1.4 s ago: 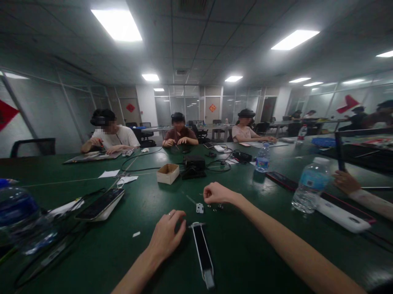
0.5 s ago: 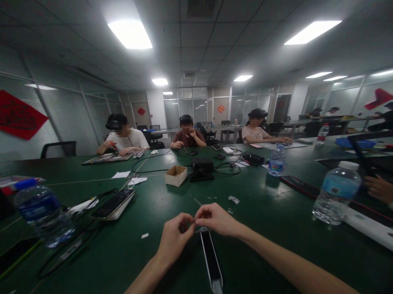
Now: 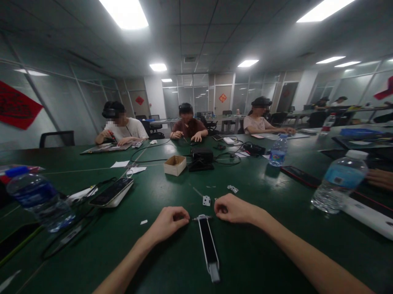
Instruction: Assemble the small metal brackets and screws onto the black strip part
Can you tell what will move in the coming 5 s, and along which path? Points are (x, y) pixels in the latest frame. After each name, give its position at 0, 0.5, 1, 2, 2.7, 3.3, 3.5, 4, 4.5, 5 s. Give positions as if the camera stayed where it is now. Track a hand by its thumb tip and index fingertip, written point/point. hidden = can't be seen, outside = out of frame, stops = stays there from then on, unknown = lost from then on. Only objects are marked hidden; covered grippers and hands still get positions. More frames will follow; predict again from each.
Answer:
left hand: (188, 221)/(190, 222) (192, 219)/(193, 222) (192, 219)/(194, 221) (194, 222)/(197, 221) (195, 218)/(198, 219) (196, 222)/(199, 221) (189, 222)/(193, 220) (191, 224)/(194, 223) (193, 221)/(195, 222) (194, 219)/(196, 223)
right hand: (220, 215)/(217, 217) (216, 218)/(214, 219) (215, 219)/(213, 220) (214, 219)/(211, 220) (201, 217)/(199, 219) (199, 218)/(204, 218) (206, 215)/(211, 218) (212, 218)/(211, 220) stops

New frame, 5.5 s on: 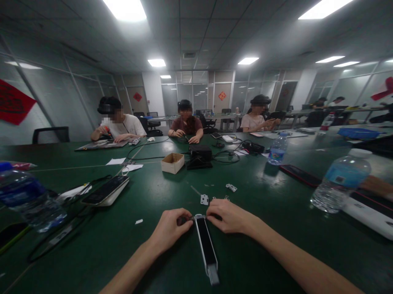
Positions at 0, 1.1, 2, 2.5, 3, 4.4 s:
right hand: (210, 218)/(207, 220) (210, 218)/(208, 220) (221, 196)/(220, 199) (229, 197)/(225, 198) (222, 204)/(222, 205) (202, 216)/(200, 218)

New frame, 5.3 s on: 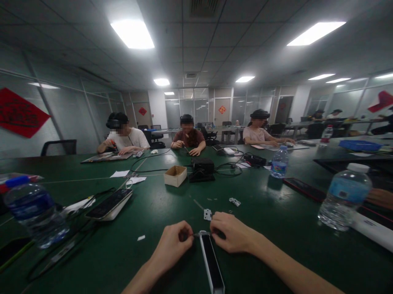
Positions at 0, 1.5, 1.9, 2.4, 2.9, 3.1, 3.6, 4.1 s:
square metal bracket with holes: (208, 215) (208, 215) (208, 215) (208, 215) (208, 215) (209, 216) (198, 232) (186, 232)
left hand: (191, 237)/(193, 240) (193, 239)/(196, 239) (194, 239)/(196, 240) (197, 238)/(200, 240) (193, 241)/(197, 232) (192, 238)/(196, 227) (198, 240)/(199, 225) (187, 238)/(187, 230)
right hand: (216, 235)/(215, 237) (215, 235)/(215, 238) (215, 235)/(215, 238) (215, 235)/(215, 236) (218, 216)/(211, 213) (216, 218)/(210, 217) (209, 230)/(202, 233) (218, 228)/(217, 229)

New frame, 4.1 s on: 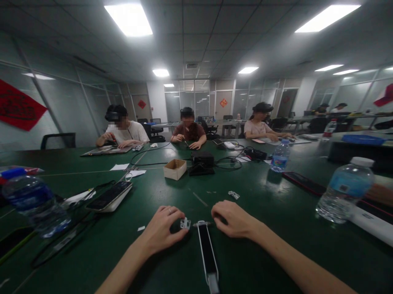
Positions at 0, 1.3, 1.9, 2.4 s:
small flat metal bracket: (234, 194) (233, 193) (233, 192) (211, 208)
left hand: (185, 229)/(186, 222) (188, 228)/(193, 229) stops
right hand: (217, 219)/(215, 221) (233, 195)/(234, 195) (238, 194)/(237, 195) (217, 215)/(214, 214)

